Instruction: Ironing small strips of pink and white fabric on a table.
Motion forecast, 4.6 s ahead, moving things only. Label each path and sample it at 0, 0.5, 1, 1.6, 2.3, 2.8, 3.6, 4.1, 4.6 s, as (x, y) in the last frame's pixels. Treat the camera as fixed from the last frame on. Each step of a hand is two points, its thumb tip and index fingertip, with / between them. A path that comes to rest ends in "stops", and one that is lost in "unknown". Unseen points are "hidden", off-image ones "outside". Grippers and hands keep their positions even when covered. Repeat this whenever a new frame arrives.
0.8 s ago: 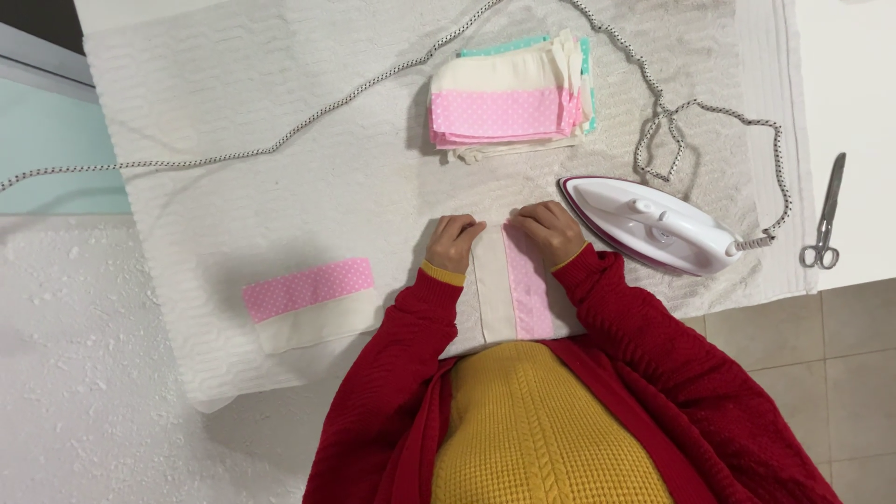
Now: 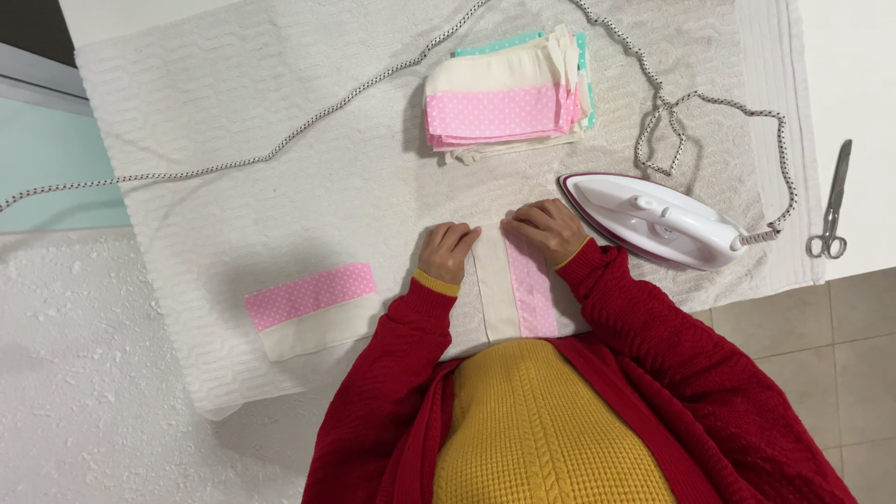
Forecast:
white electric iron: (654, 220) (654, 220) (654, 220) (640, 225) (592, 212) (571, 203) (554, 199) (540, 198) (535, 204)
left hand: (466, 241)/(477, 230) (486, 259)/(500, 233) (490, 260)/(511, 229) (523, 254)/(520, 221) (505, 261)/(502, 233) (489, 253)/(488, 242) (456, 235)/(461, 226) (417, 242)/(430, 231) (420, 240)/(432, 233)
right hand: (512, 229)/(510, 222) (524, 233)/(509, 220) (547, 229)/(535, 215) (627, 229)/(646, 210) (573, 231)/(591, 201) (549, 228)/(574, 205) (533, 224)/(560, 201) (517, 231)/(545, 203) (513, 235)/(534, 205)

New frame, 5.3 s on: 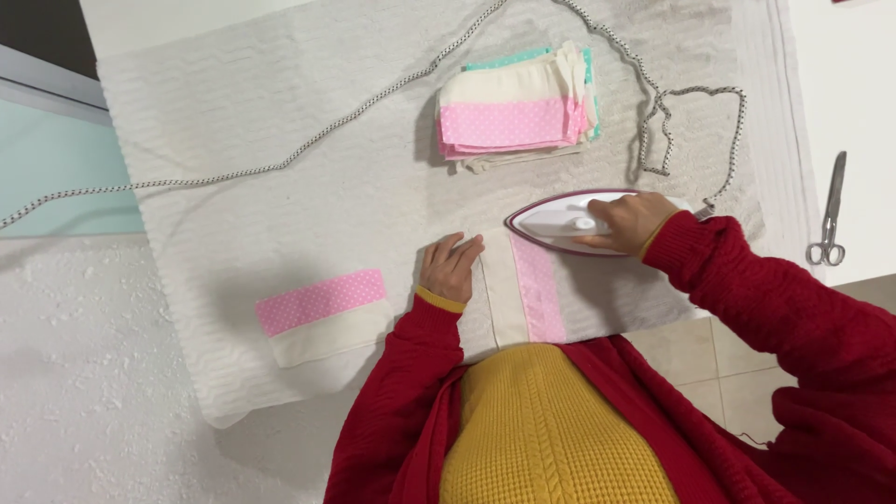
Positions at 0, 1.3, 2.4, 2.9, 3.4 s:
white electric iron: (598, 223) (545, 212) (600, 240) (647, 235) (652, 235)
pink and white fabric strip: (521, 287) (521, 287) (522, 285) (527, 291) (492, 256)
left hand: (463, 256)/(479, 241) (443, 255)/(453, 252) (505, 235)/(505, 220) (514, 236)/(508, 233) (433, 276)/(416, 257)
right hand: (579, 241)/(599, 219) (519, 235)/(547, 212) (575, 249)/(609, 234) (584, 257)/(606, 218) (536, 249)/(540, 220)

